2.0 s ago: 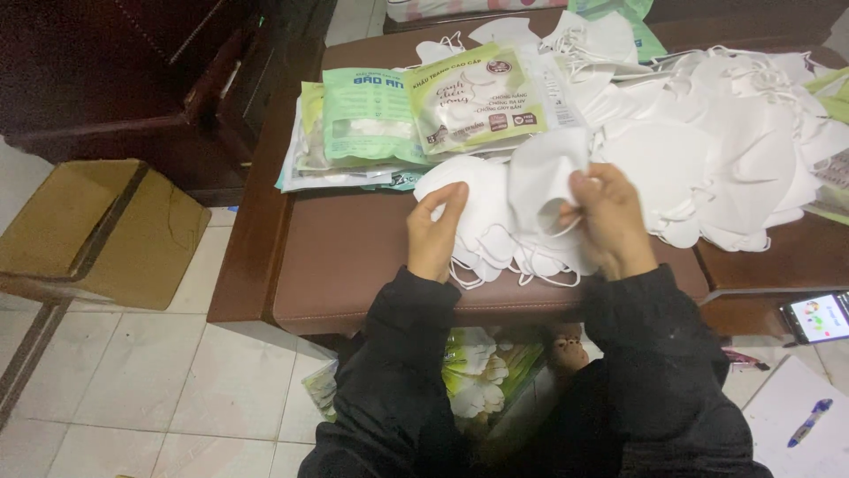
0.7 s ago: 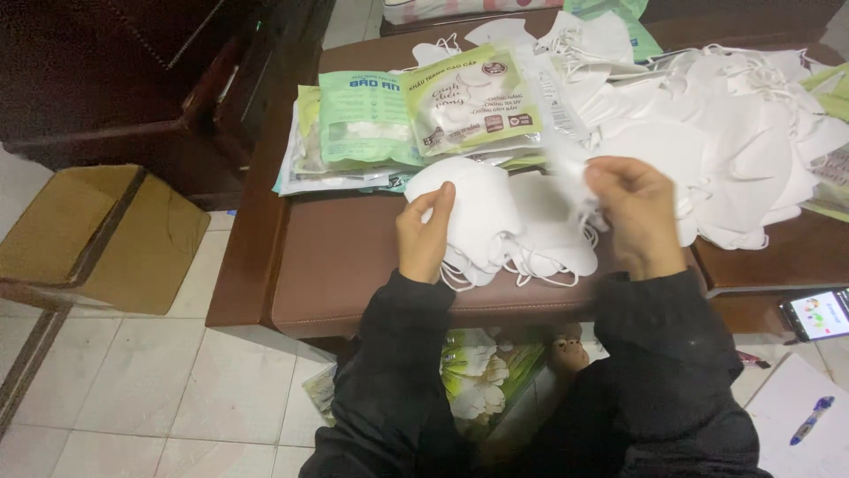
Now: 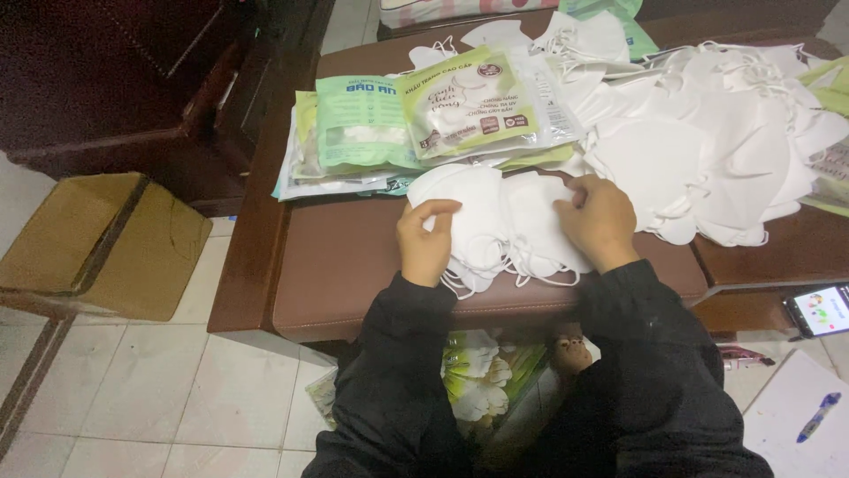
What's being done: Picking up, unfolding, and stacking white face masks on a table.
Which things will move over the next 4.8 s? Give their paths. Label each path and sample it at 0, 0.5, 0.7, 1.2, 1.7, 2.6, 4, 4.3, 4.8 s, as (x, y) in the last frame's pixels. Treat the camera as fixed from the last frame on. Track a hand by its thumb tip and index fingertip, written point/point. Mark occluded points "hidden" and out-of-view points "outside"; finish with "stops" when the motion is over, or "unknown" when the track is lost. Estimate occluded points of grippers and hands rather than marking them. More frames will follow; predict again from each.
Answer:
white face mask: (537, 219) (536, 216) (540, 210) (488, 209) (461, 213) hidden hidden hidden hidden
white face mask: hidden hidden hidden hidden (533, 216) (474, 219) hidden hidden hidden
white face mask: hidden hidden hidden hidden hidden hidden (487, 217) (470, 222) (470, 222)
left hand: (446, 212)/(456, 208) (441, 212)/(451, 199) (441, 212)/(451, 199) (472, 208)/(467, 198) (436, 209)/(409, 164) (453, 203)/(450, 197) (459, 208)/(451, 196) (446, 208)/(439, 178) (442, 211)/(449, 196)
right hand: (562, 205)/(572, 189) (556, 209)/(579, 180) (572, 190)/(580, 189) (517, 191)/(523, 186) (540, 209)/(567, 178) (541, 183)/(549, 177) (522, 197)/(528, 193) (564, 220)/(594, 197) (572, 217)/(588, 184)

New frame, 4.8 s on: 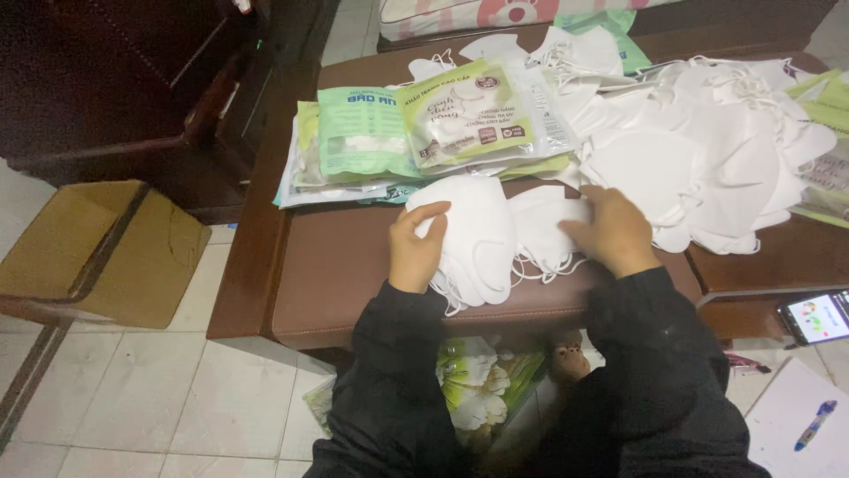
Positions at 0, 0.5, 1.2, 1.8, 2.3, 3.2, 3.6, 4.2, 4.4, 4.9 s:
stack of white face masks: (468, 242) (468, 242) (468, 242) (468, 242) (472, 252) (486, 252) (497, 257) (507, 255) (508, 251) (503, 260)
white face mask: (548, 222) (571, 182) (470, 231) (470, 231) hidden hidden hidden hidden hidden hidden
white face mask: hidden hidden (541, 219) (550, 188) (478, 235) hidden hidden hidden hidden hidden
white face mask: hidden hidden hidden hidden (541, 214) (493, 222) hidden hidden hidden hidden
white face mask: hidden hidden hidden hidden hidden hidden (526, 215) (509, 231) (510, 226) hidden
white face mask: hidden hidden hidden hidden hidden hidden hidden (637, 174) (641, 178) (545, 201)
left hand: (441, 218)/(448, 203) (434, 216)/(444, 205) (447, 213)/(444, 209) (439, 203)/(439, 207) (450, 214)/(445, 209) (458, 205)/(455, 209) (467, 214)/(463, 215) (491, 221)/(482, 214) (489, 215)/(489, 211) (466, 206)/(470, 202)
right hand: (569, 224)/(584, 192) (604, 176)/(613, 183) (543, 222)/(570, 194) (580, 177)/(586, 170) (543, 217)/(568, 189) (531, 203)/(536, 201) (564, 198)/(580, 187) (624, 181)/(644, 170) (645, 195)/(700, 169) (576, 202)/(582, 198)

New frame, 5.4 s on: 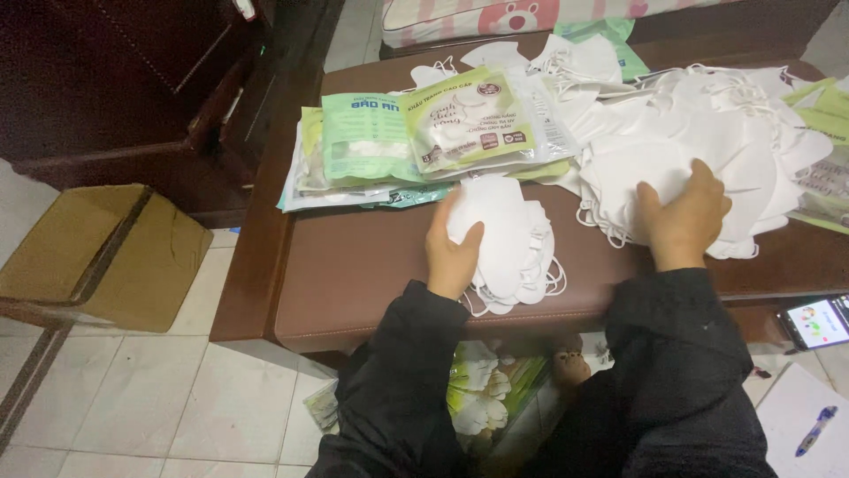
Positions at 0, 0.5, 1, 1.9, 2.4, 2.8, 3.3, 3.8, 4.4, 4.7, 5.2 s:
white face mask: (639, 183) (643, 181) (640, 182) (502, 233) (503, 237) hidden hidden hidden hidden hidden hidden
white face mask: hidden hidden hidden hidden (632, 181) (536, 196) (497, 217) (497, 217) hidden hidden hidden
white face mask: hidden hidden hidden hidden hidden hidden (637, 181) (620, 188) (506, 226) stops
white face mask: hidden hidden hidden hidden hidden hidden hidden hidden hidden (641, 182) (605, 174)
left hand: (476, 225)/(459, 191) (474, 228)/(484, 217) (475, 233)/(484, 221) (480, 221)/(473, 207) (475, 229)/(483, 223) (468, 206)/(479, 210) (465, 224)/(459, 211) (461, 229)/(476, 218) (473, 228)/(455, 195) (464, 223)/(449, 197) (467, 212)/(473, 206)
right hand: (643, 186)/(696, 164) (656, 196)/(692, 173) (652, 192)/(682, 177) (534, 209)/(549, 185) (648, 199)/(652, 198) (568, 204)/(569, 197) (638, 206)/(681, 195) (639, 183)/(640, 171) (612, 190)/(630, 177) (666, 204)/(684, 187) (611, 181)/(618, 183)

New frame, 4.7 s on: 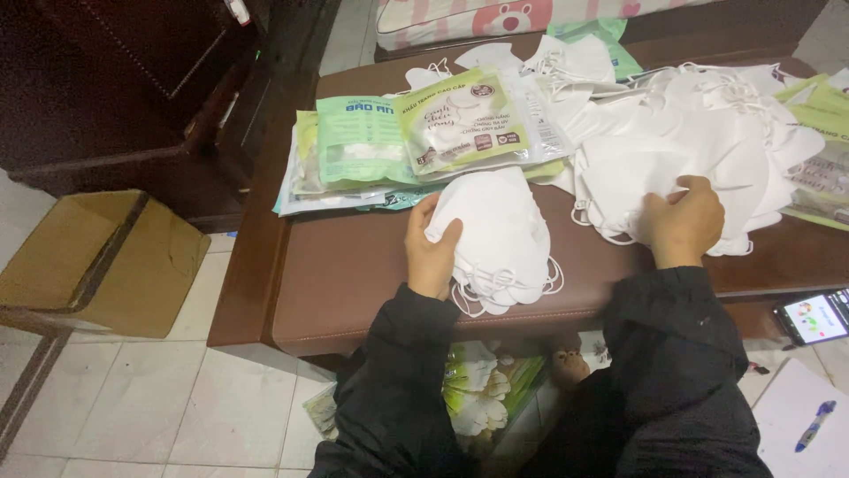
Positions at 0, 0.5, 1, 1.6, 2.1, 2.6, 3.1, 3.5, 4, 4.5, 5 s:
stack of white face masks: (497, 243) (497, 243) (497, 243) (497, 243) (497, 243) (497, 243) (497, 243) (492, 249) (453, 212) (487, 230) (487, 240)
white face mask: (634, 179) (596, 172) (490, 221) (490, 221) hidden hidden hidden hidden hidden hidden hidden
white face mask: hidden hidden (627, 171) (571, 169) (493, 224) (493, 224) (493, 224) hidden hidden hidden hidden
white face mask: hidden hidden hidden hidden hidden (621, 174) (608, 171) (471, 219) (439, 198) (468, 219) (474, 229)
white face mask: hidden hidden hidden hidden hidden hidden hidden hidden hidden (619, 184) (562, 191)
left hand: (457, 223)/(442, 198) (460, 212)/(467, 206) (464, 226)/(443, 193) (451, 215)/(459, 207) (464, 222)/(442, 198) (452, 227)/(453, 206) (456, 228)/(464, 217) (458, 216)/(449, 209) (410, 200)/(404, 186) (445, 213)/(440, 198) (458, 210)/(452, 205)
right hand: (659, 201)/(677, 184) (602, 179)/(609, 180) (621, 194)/(650, 177) (595, 186)/(596, 177) (589, 198)/(594, 182) (622, 196)/(625, 193) (611, 185)/(599, 171) (523, 213)/(517, 209) (481, 240)/(513, 198) (621, 196)/(679, 151) (604, 176)/(613, 170)

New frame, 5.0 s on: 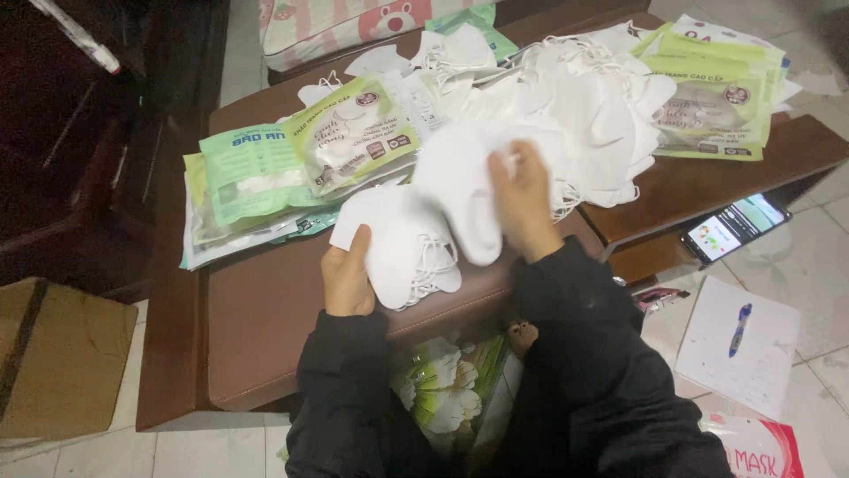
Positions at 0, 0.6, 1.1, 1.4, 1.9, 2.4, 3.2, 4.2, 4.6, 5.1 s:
white face mask: (462, 183) (402, 241) (404, 241) (400, 241) hidden hidden hidden hidden hidden hidden
white face mask: hidden (519, 169) (514, 169) (463, 186) (405, 242) (405, 242) hidden hidden hidden hidden
white face mask: hidden hidden hidden hidden hidden (521, 156) (405, 240) hidden hidden hidden
white face mask: hidden hidden hidden hidden hidden hidden (517, 162) (408, 235) (408, 235) hidden
white face mask: hidden hidden hidden hidden hidden hidden hidden hidden (513, 167) (428, 210)
left hand: (368, 225)/(363, 220) (383, 228)/(376, 224) (381, 227)/(375, 226) (377, 231)/(352, 220) (386, 234)/(349, 214) (384, 238)/(389, 220) (387, 238)/(367, 209) (389, 236)/(363, 208) (391, 238)/(387, 218) (381, 218)/(389, 215)
right hand: (495, 160)/(502, 153) (538, 173)/(574, 140) (556, 158)/(562, 154) (490, 164)/(498, 157) (501, 158)/(510, 148) (556, 133)/(565, 130) (526, 163)/(560, 132) (492, 164)/(503, 145) (527, 175)/(550, 153) (445, 195)/(463, 173)

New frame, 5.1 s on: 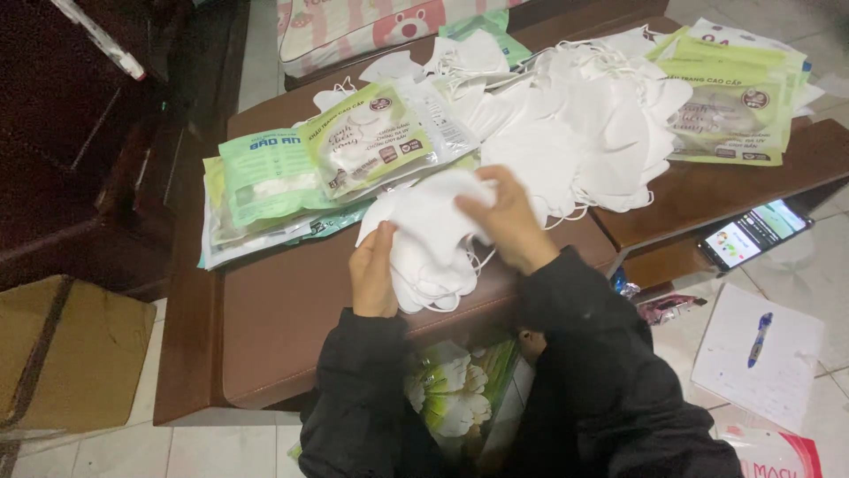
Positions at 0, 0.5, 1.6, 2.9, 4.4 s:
stack of white face masks: (419, 259) (419, 259) (419, 259) (419, 259) (392, 244)
white face mask: (438, 215) (416, 240) hidden hidden hidden
white face mask: hidden (524, 165) (419, 241) hidden hidden
white face mask: hidden hidden (523, 162) (420, 242) hidden
white face mask: hidden hidden hidden (517, 170) (382, 229)
left hand: (391, 222)/(399, 219) (394, 239)/(371, 212) (398, 241)/(399, 228) (396, 240)/(395, 225) (366, 230)/(354, 212)
right hand: (455, 201)/(473, 179) (539, 178)/(567, 147) (546, 145)/(563, 125) (531, 180)/(540, 170) (505, 178)/(538, 117)

